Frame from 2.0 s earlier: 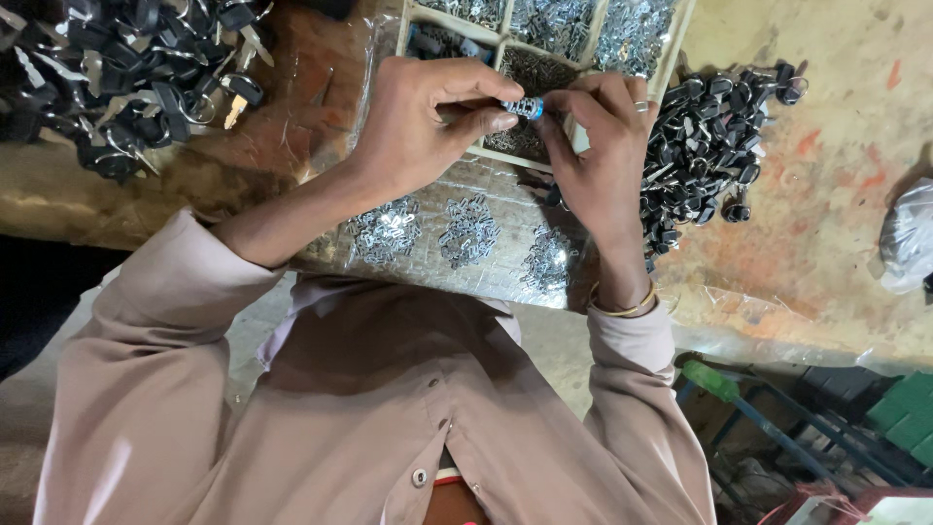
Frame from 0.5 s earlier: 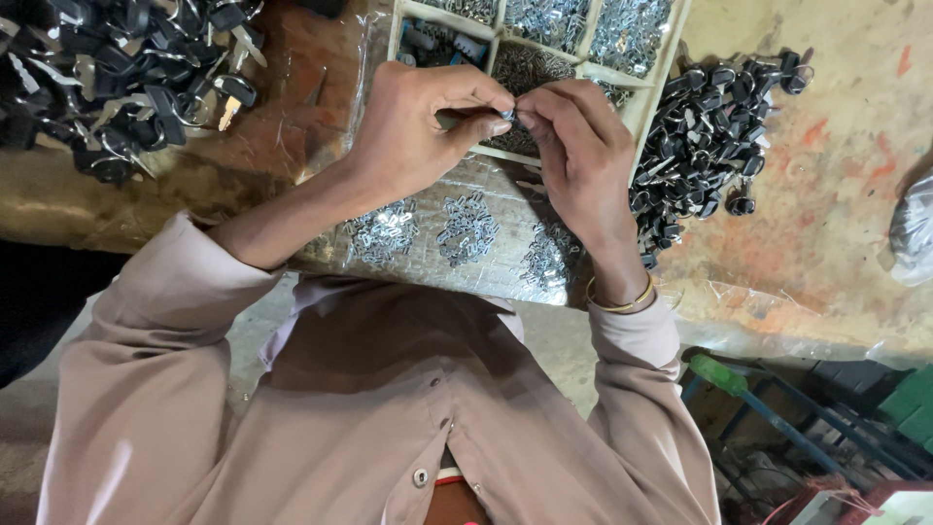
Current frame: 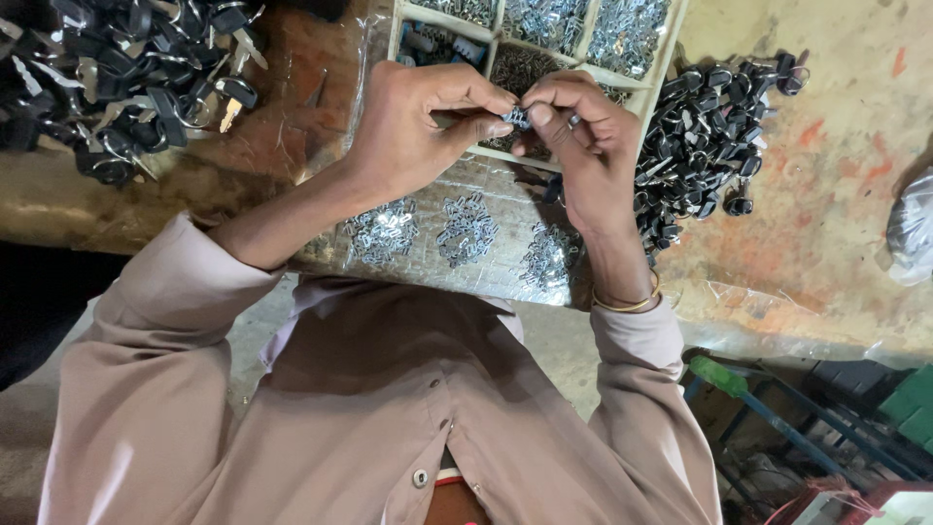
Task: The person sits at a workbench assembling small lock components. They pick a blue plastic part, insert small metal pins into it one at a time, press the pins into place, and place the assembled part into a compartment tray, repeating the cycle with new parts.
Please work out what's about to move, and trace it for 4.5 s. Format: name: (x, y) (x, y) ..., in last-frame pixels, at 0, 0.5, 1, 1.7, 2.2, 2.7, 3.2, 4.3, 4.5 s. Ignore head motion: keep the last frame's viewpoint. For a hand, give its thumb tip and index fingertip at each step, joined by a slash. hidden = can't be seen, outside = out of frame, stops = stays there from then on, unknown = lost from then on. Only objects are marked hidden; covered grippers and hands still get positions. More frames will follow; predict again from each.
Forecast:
blue-tipped lock cylinder: (516, 115) (509, 115) (519, 113) (516, 102) (497, 123) (447, 286) stops
left hand: (498, 117)/(506, 100) (497, 117)/(501, 100) (502, 116)/(503, 94) (498, 106)/(498, 89) (472, 133)/(469, 114) (430, 300)/(426, 283) (443, 297)/(444, 281) (440, 297)/(436, 283) (440, 296)/(436, 280)
right hand: (537, 111)/(530, 100) (532, 114)/(526, 97) (544, 109)/(547, 92) (590, 124)/(592, 102) (524, 251)/(542, 235) (488, 308)/(503, 280) (481, 304)/(487, 298) (496, 310)/(493, 301) (485, 310)/(490, 302)

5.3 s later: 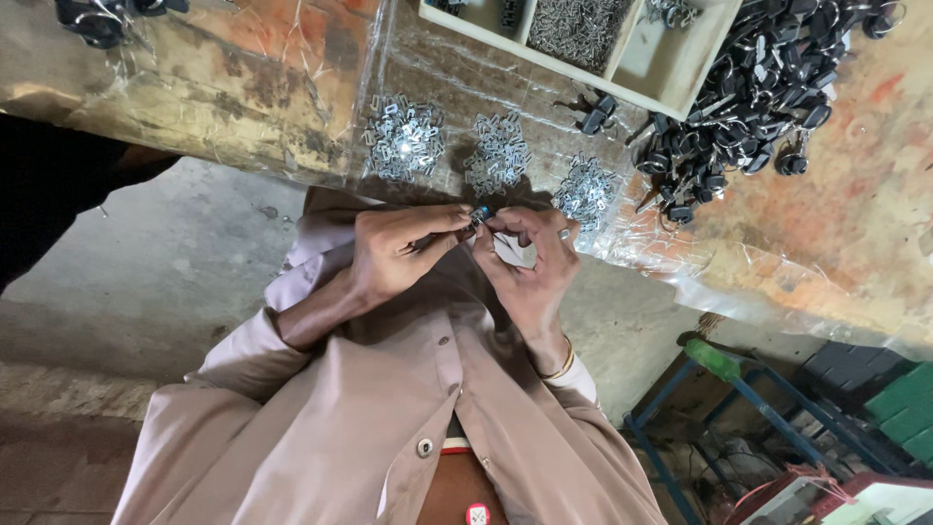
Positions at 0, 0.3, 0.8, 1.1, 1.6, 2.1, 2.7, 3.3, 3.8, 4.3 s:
blue-tipped lock cylinder: (477, 217) (478, 217) (467, 219) (462, 216) (464, 214) (466, 214) (414, 204) (466, 214) (472, 224) (450, 211)
left hand: (456, 234)/(462, 214) (456, 234)/(462, 213) (450, 233)/(452, 214) (448, 231)/(446, 211) (449, 228)/(448, 207) (450, 228)/(450, 206) (407, 221)/(398, 201) (449, 230)/(448, 208) (448, 236)/(454, 228) (436, 227)/(432, 207)
right hand: (481, 236)/(505, 218) (486, 235)/(507, 218) (485, 231)/(503, 211) (482, 239)/(513, 204) (488, 250)/(495, 245) (477, 229)/(502, 213) (447, 228)/(438, 198) (478, 232)/(491, 225) (478, 247)/(493, 235) (475, 233)/(490, 213)

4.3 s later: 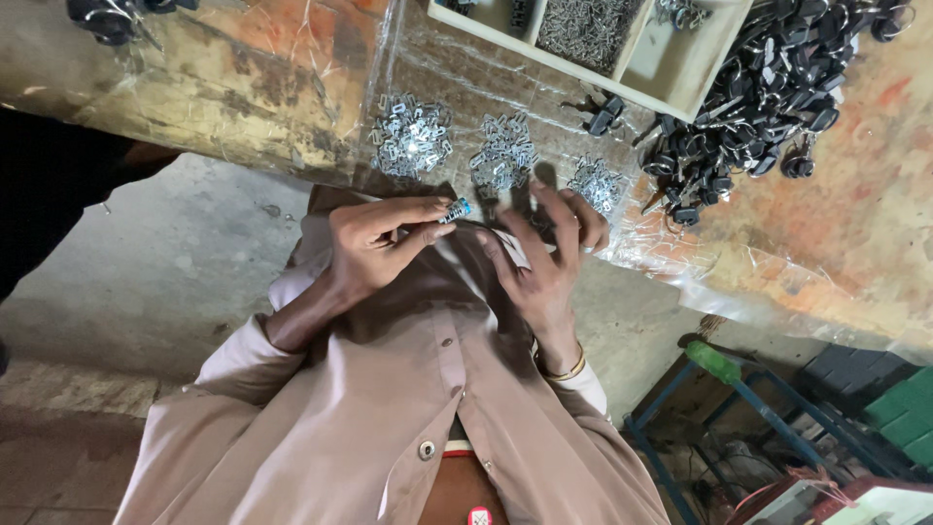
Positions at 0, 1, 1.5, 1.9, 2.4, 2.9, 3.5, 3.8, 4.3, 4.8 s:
blue-tipped lock cylinder: (456, 211) (468, 213) (457, 212) (463, 212) (468, 209) (475, 238) (472, 224) (477, 233) hidden hidden
black-headed keys on a ring: (602, 112) (602, 112) (602, 112) (602, 112) (602, 112) (566, 166) (525, 226) (507, 234) hidden hidden
left hand: (441, 227)/(438, 207) (445, 228)/(450, 211) (442, 226)/(440, 205) (449, 227)/(448, 205) (448, 228)/(450, 214) (468, 243)/(476, 229) (461, 218)/(475, 209) (471, 236)/(473, 220) (488, 232)/(479, 206) (479, 227)/(478, 208)
right hand: (481, 233)/(496, 214) (470, 232)/(488, 221) (477, 232)/(491, 215) (487, 237)/(494, 228) (465, 232)/(494, 204) (559, 168)/(584, 140) (528, 233)/(537, 210) (497, 240)/(504, 221) unknown

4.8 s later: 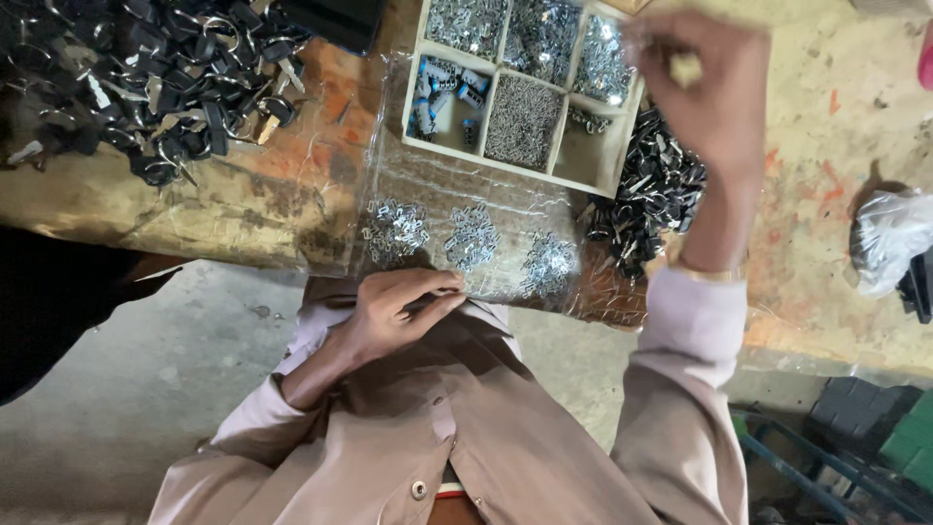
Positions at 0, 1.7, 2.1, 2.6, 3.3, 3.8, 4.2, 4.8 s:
blue-tipped lock cylinder: hidden hidden hidden hidden (503, 107) (511, 120) stops
right hand: (643, 53)/(633, 37) (552, 209)/(564, 198) (553, 204)/(560, 189) (528, 186)/(541, 183) (544, 126)/(544, 118) (535, 123)/(542, 114) (535, 122)/(537, 111) (527, 127)/(532, 115)

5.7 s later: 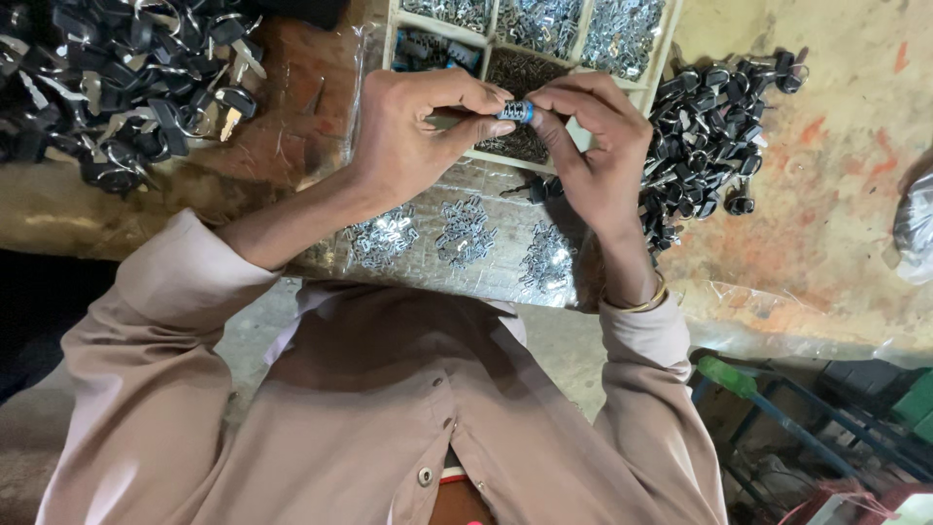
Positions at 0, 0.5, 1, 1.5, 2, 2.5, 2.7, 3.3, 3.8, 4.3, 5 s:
right hand: (536, 110)/(539, 93) (533, 123)/(530, 104) (532, 119)/(537, 103) (532, 117)/(532, 99) (515, 122)/(517, 103) (530, 121)/(537, 110) (535, 111)/(540, 102) (530, 114)/(531, 98) (529, 127)/(533, 110) (528, 128)/(533, 111) (529, 118)/(531, 104)

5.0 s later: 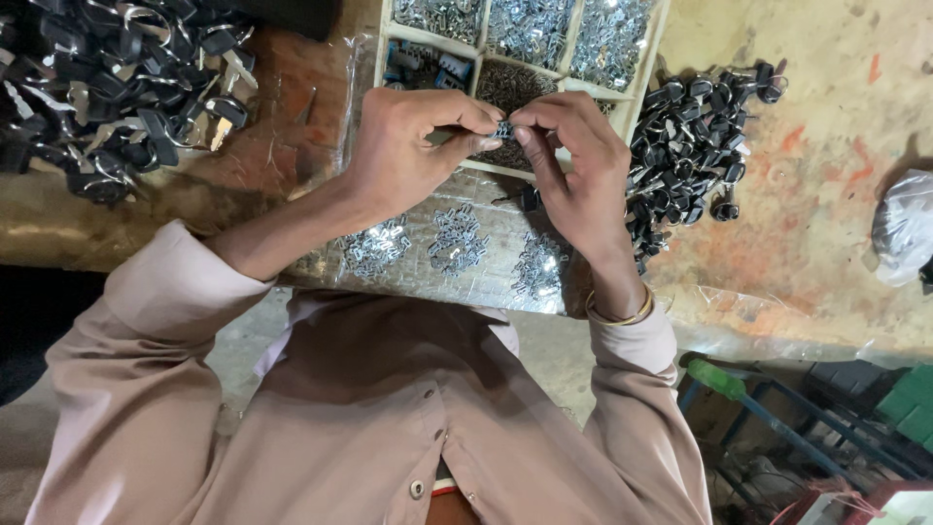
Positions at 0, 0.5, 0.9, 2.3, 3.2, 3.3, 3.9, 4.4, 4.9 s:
blue-tipped lock cylinder: (501, 130) (504, 127) (503, 125) (495, 131) (503, 120) (502, 128) (427, 305) (433, 297) (436, 296)
left hand: (486, 131)/(489, 119) (486, 131)/(486, 116) (489, 129)/(488, 116) (484, 133)/(491, 117) (491, 124)/(479, 112) (485, 139)/(475, 127) (417, 315)/(413, 296) (422, 307)/(417, 290) (423, 309)/(422, 293)
right hand: (519, 127)/(521, 114) (525, 133)/(528, 114) (526, 122)/(531, 111) (512, 127)/(513, 114) (533, 215)/(541, 198) (534, 219)/(546, 206) (477, 315)/(508, 272) (463, 314)/(465, 303) (444, 308)/(451, 293)

